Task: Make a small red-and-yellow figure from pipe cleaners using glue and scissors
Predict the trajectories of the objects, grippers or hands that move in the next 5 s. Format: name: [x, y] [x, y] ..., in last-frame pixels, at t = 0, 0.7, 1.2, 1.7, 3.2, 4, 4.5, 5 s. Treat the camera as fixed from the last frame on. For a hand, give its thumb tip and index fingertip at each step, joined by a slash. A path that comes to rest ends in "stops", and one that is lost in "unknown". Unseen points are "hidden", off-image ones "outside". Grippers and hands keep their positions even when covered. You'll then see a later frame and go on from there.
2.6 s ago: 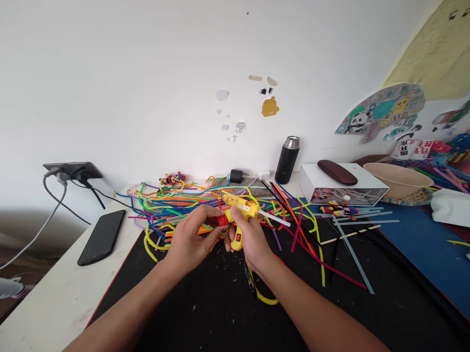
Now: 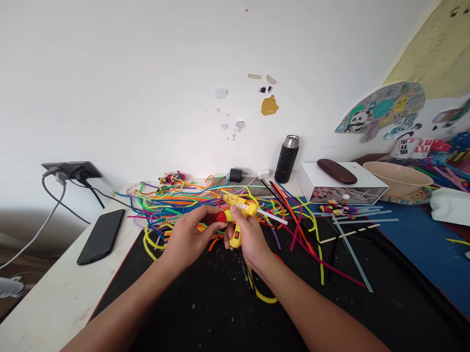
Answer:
red-and-yellow pipe cleaner figure: [224, 216] [224, 217] [224, 219] [224, 216] [223, 211] [210, 205] [216, 211] [220, 214]
left hand: [224, 222]/[222, 215] [225, 223]/[223, 217] [224, 225]/[221, 221] [226, 223]/[222, 213] [222, 213]/[219, 208] [210, 204]/[207, 204] [217, 208]/[216, 208] [222, 213]/[221, 210]

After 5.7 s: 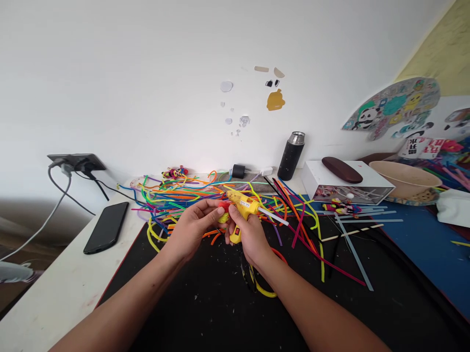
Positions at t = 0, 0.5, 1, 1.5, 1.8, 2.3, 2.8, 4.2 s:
red-and-yellow pipe cleaner figure: [223, 211] [225, 212] [224, 212] [222, 208] [223, 210] [224, 211] [222, 207] [216, 205]
left hand: [227, 209]/[225, 208] [228, 211]/[225, 210] [228, 212]/[225, 210] [223, 208]/[222, 203] [226, 209]/[224, 205] [226, 209]/[227, 208] [223, 207]/[224, 202] [217, 202]/[218, 201]

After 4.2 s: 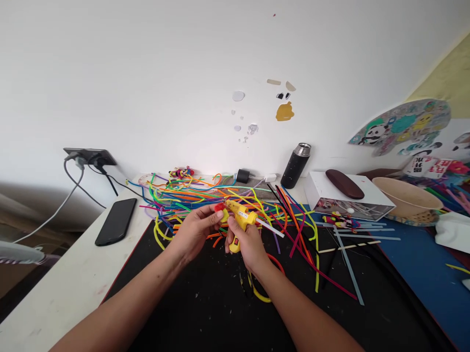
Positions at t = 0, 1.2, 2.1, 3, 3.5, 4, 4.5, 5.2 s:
yellow hot glue gun: [241, 217] hidden [298, 246] [310, 222] [279, 204] [333, 225] [320, 233] [297, 213]
red-and-yellow pipe cleaner figure: [221, 212] [195, 192] [210, 202] [218, 208] [219, 208] [223, 212] [227, 215] [232, 221]
left hand: [223, 211]/[223, 208] [195, 192]/[202, 186] [211, 204]/[211, 202] [221, 209]/[221, 208] [222, 209]/[221, 208] [225, 213]/[225, 212] [228, 215]/[228, 217] [235, 223]/[233, 224]

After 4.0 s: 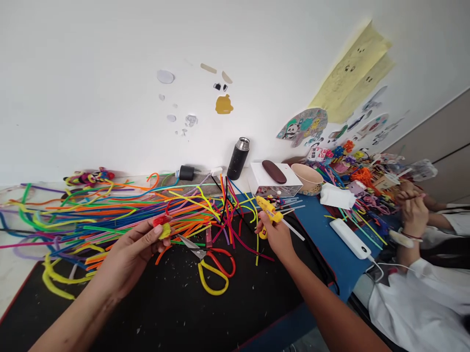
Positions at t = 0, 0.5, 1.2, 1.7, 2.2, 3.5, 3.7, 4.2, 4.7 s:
yellow hot glue gun: [268, 211] [260, 219] [240, 207] [264, 217] [257, 227] [249, 225] [250, 223] [251, 229] [251, 229]
red-and-yellow pipe cleaner figure: [162, 227] [167, 230] [175, 235] [177, 238] [179, 239] [180, 242] [180, 243] [174, 241] [179, 233]
left hand: [164, 229]/[166, 225] [169, 230]/[170, 230] [178, 237]/[178, 237] [180, 239]/[181, 239] [181, 240]/[183, 241] [185, 242]/[185, 243] [184, 243]/[185, 242] [183, 247]/[175, 233] [186, 241]/[180, 226]
right hand: [260, 211]/[258, 227] [254, 218]/[249, 226] [235, 207]/[231, 216] [262, 215]/[255, 219] [248, 235]/[252, 232] [251, 230]/[253, 231] [234, 236]/[234, 240] [179, 234]/[177, 232] [180, 229]/[181, 230]

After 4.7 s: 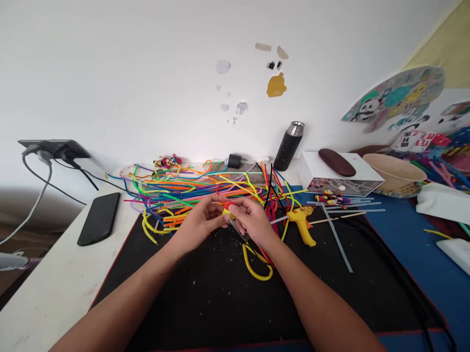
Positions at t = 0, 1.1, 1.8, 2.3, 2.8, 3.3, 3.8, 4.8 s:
red-and-yellow pipe cleaner figure: [228, 209] [227, 214] [229, 213] [221, 204] [221, 208] [214, 206] [214, 208] [218, 210]
left hand: [234, 216]/[228, 204] [232, 219]/[234, 206] [236, 220]/[237, 207] [226, 209]/[220, 201] [230, 211]/[231, 203] [226, 209]/[224, 202] [225, 210]/[224, 205] [227, 213]/[230, 207]
right hand: [229, 205]/[229, 208] [226, 212]/[227, 212] [229, 210]/[230, 211] [228, 210]/[223, 211] [223, 213]/[221, 219] [220, 219]/[218, 221] [221, 217]/[221, 222] [222, 215]/[217, 215]

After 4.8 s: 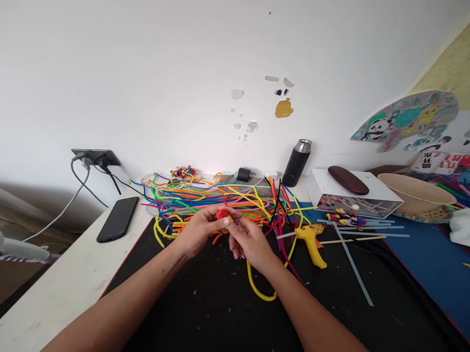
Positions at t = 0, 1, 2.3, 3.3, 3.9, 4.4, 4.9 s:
red-and-yellow pipe cleaner figure: [223, 216] [223, 219] [218, 210] [228, 216] [236, 223] stops
left hand: [232, 219]/[235, 215] [230, 215]/[235, 215] [223, 209]/[227, 202] [235, 219]/[230, 205] [231, 214]/[233, 214] [236, 221]/[240, 237] [238, 226]/[240, 236]
right hand: [227, 221]/[222, 222] [225, 223]/[225, 231] [233, 217]/[230, 226] [235, 214]/[233, 221] stops

